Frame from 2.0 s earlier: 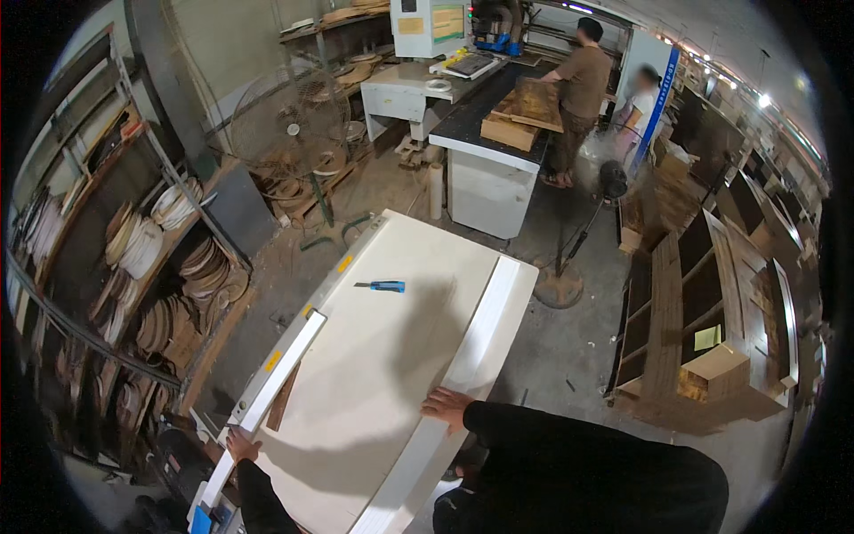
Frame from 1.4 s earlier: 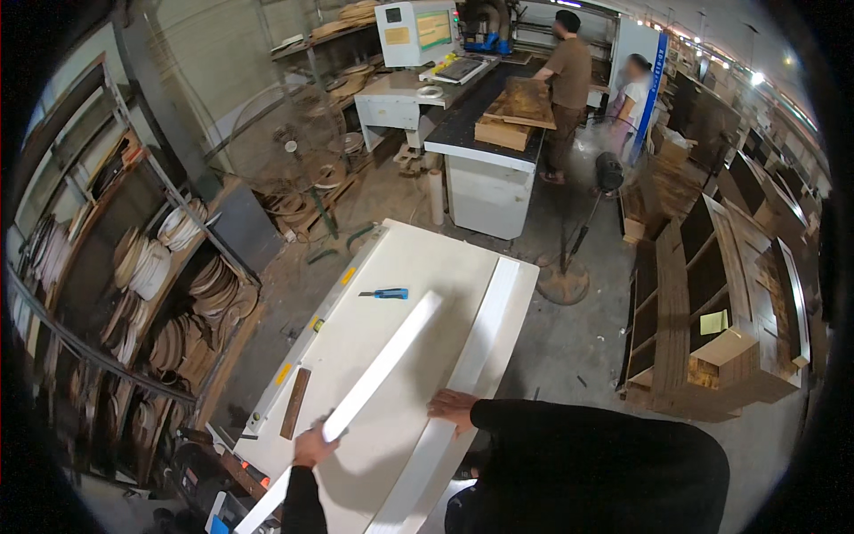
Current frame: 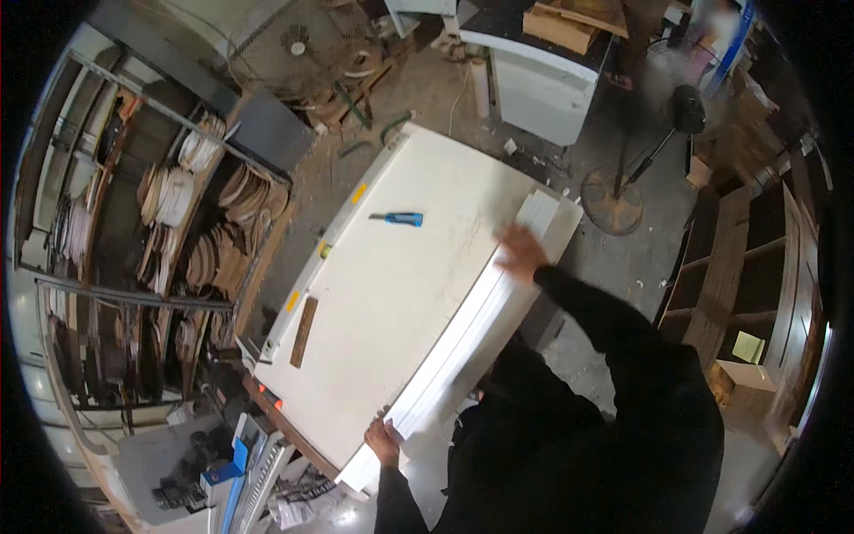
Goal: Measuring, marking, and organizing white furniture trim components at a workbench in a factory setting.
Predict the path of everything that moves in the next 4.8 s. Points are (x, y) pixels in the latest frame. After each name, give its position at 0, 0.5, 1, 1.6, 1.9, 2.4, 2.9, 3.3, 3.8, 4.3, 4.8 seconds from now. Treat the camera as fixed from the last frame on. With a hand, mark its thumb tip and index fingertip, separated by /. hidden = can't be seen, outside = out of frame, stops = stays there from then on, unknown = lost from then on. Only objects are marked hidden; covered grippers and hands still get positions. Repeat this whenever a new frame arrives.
white trim strip: (440, 350) (450, 334) (460, 316) hidden hidden hidden hidden hidden hidden hidden hidden
bundle of white trim strips: (455, 350) (462, 337) (471, 322) (468, 329) (463, 336) (474, 335) (473, 398) (449, 471) outside outside outside
left hand: (389, 423)/(383, 419) (391, 415)/(392, 417) (405, 404)/(397, 400) (415, 385)/(415, 386) (415, 389)/(411, 386) (424, 444)/(415, 449) (457, 423)/(458, 412) (470, 450)/(463, 437) outside/(462, 532) outside (573, 528)/(562, 523)
right hand: (496, 263)/(496, 234) (516, 219)/(533, 185) (521, 219)/(531, 194) (519, 216)/(531, 192) (467, 279)/(465, 241) (445, 389)/(414, 380) (474, 407)/(435, 399) (480, 475)/(446, 471) outside (430, 528)/outside outside

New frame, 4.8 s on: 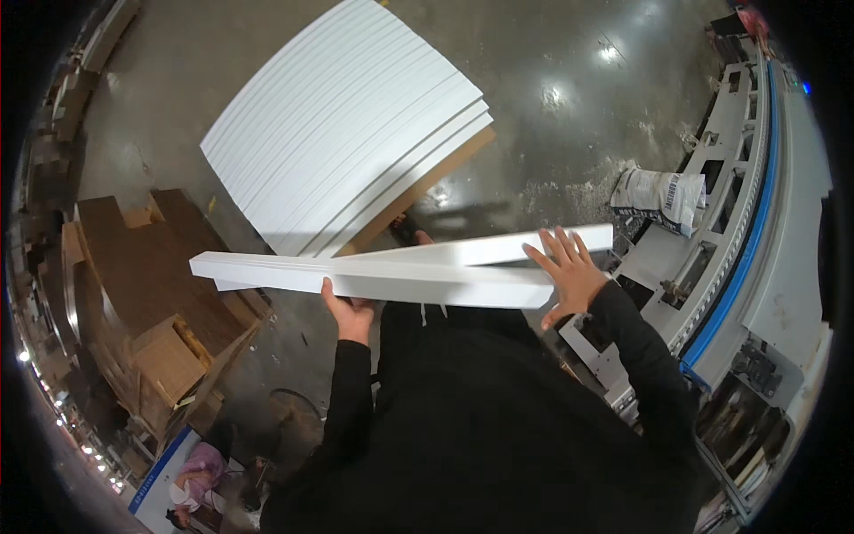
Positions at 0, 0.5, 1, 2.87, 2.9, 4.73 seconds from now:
bundle of white trim strips: (380, 278) (383, 239) (410, 212) (423, 190) (423, 191) (388, 211)
left hand: (324, 278)/(342, 270) (333, 262)/(350, 253) (386, 223)/(398, 219) (374, 214)/(382, 211) (374, 214)/(382, 212) (317, 261)/(299, 280)
right hand: (544, 325)/(533, 247) (536, 205)/(505, 174) (532, 149)/(503, 136) (489, 153)/(471, 146) (489, 153)/(472, 146) (475, 145)/(485, 139)

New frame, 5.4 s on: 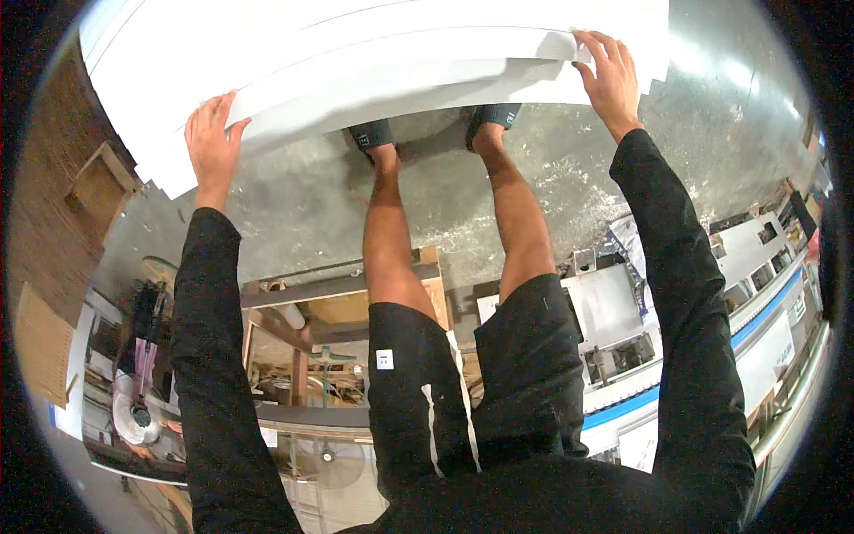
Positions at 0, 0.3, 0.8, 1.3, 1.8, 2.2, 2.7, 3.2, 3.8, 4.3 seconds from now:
bundle of white trim strips: (400, 73) (402, 91) (438, 85) (423, 87) (386, 92) (376, 97) (383, 95) (378, 86) (386, 107) (429, 95)
left hand: (245, 117)/(234, 89) (252, 145)/(244, 117) (224, 140)/(188, 136) (125, 175)/(135, 175) (148, 162)/(153, 169) (129, 172)/(140, 170) (131, 179)/(151, 175) (135, 186)/(145, 175) (179, 194)/(163, 171) (269, 205)/(287, 204)
right hand: (581, 65)/(578, 32) (566, 99)/(567, 70) (594, 82)/(637, 70) (639, 77)/(638, 74) (656, 82)/(653, 83) (646, 91)/(644, 92) (647, 91)/(639, 95) (643, 97)/(637, 97) (645, 105)/(642, 101) (606, 171)/(603, 165)

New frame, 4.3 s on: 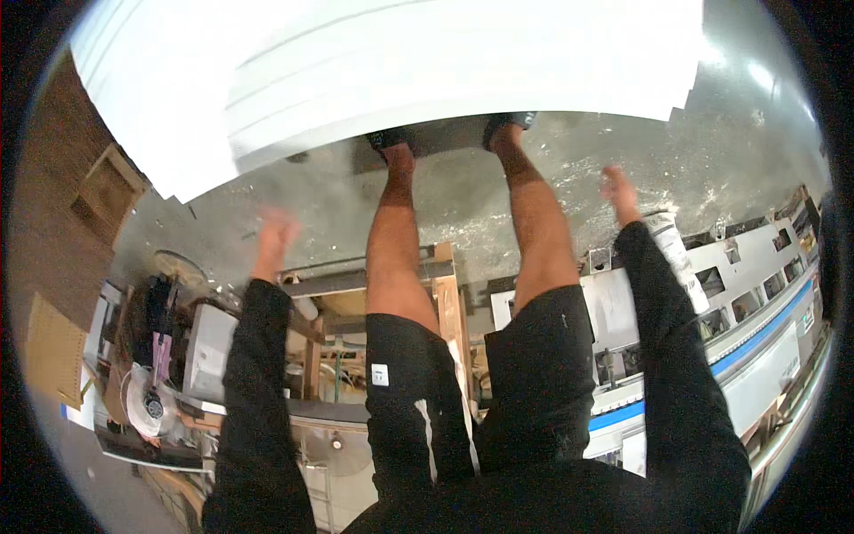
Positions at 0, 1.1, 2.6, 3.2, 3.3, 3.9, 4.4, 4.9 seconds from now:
white trim strip: hidden hidden (326, 438) (326, 438) (326, 438) (313, 433) (328, 443) (351, 419)
left hand: (279, 207)/(298, 204) (241, 167)/(265, 149) (393, 428)/(396, 427) (373, 420)/(377, 417) (370, 418)/(374, 416) (362, 407)/(365, 413) (357, 426)/(369, 424) (425, 414)/(433, 409)
right hand: (625, 178)/(622, 171) (517, 348)/(508, 344) (243, 315)/(251, 314) (221, 301)/(224, 291) (223, 301)/(227, 291) (241, 333)/(240, 326) (316, 440)/(317, 441) (321, 408)/(323, 407)

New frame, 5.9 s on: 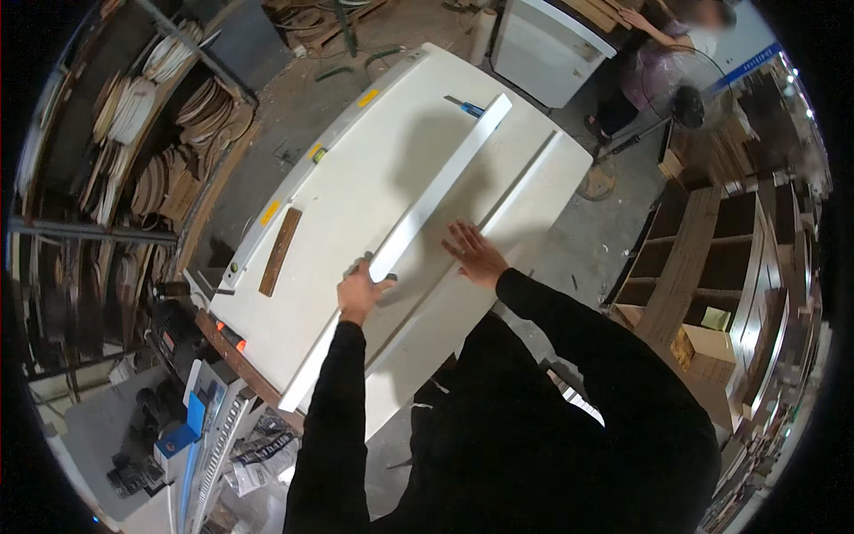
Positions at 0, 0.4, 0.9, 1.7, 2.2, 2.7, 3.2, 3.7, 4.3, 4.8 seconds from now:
white trim strip: (456, 263) (454, 262) (447, 275) (431, 297) (416, 307) (445, 287) (458, 261) (488, 219) (478, 238) (435, 299)
white trim strip: (400, 240) (437, 263) (440, 272) (428, 293) (412, 300) (440, 283) (450, 259) (476, 220) (467, 238) (432, 293)
blue utility knife: (468, 107) (468, 107) (509, 121) (299, 231) stops
left hand: (392, 280)/(365, 259) (420, 307)/(407, 289) (421, 318)/(408, 301) (419, 316)/(387, 304) (326, 406)/(302, 416) (363, 385)/(345, 383) (420, 324)/(404, 311) (415, 324)/(398, 316) (417, 322)/(401, 315) (418, 336)/(399, 326)
right hand: (458, 270)/(440, 238) (453, 271)/(439, 246) (501, 135)/(511, 127) (432, 303)/(415, 284) (481, 236)/(472, 220) (462, 278)/(451, 259) (483, 235)/(473, 211) (535, 138)/(543, 126) (520, 148)/(534, 131) (447, 295)/(443, 282)

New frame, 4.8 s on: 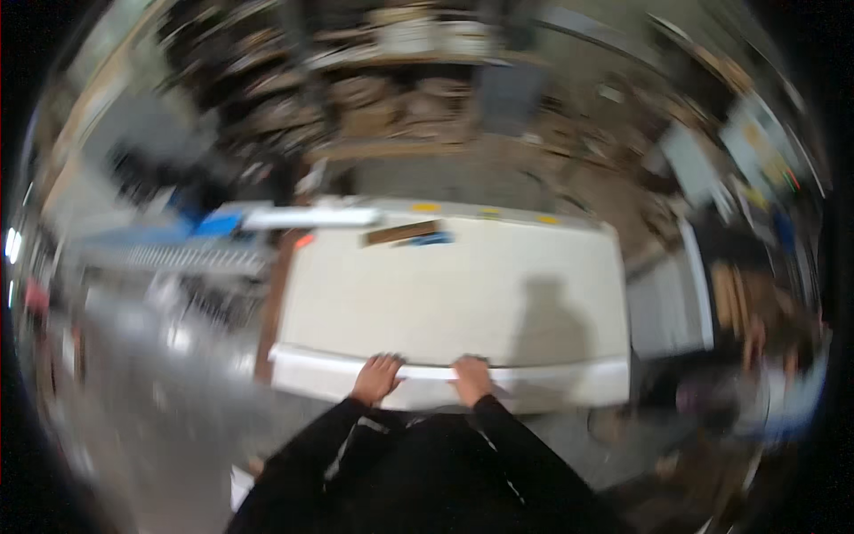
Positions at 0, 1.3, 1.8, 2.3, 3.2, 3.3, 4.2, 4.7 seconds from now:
white trim strip: (440, 374) (392, 349) (404, 360) (426, 383) (410, 362) (406, 365) (407, 357) (423, 357)
white trim strip: (440, 370) (391, 347) (404, 358) (425, 379) (410, 360) (406, 362) (408, 355) (424, 354)
white trim strip: (300, 218) (300, 218) (300, 218) (300, 218) (385, 354) (385, 356) (398, 365) (416, 366)
left hand: (404, 379)/(401, 361) (338, 358)/(330, 349) (337, 366)/(334, 350) (347, 265)/(340, 236) (448, 358)/(445, 346) (454, 359)/(447, 349) (434, 364)/(433, 350) (450, 364)/(447, 351)
right hand: (448, 381)/(457, 371) (483, 365)/(497, 341) (484, 373)/(498, 350) (485, 389)/(485, 371) (468, 369)/(471, 344) (466, 365)/(470, 343) (598, 350)/(609, 338) (612, 348)/(623, 339)

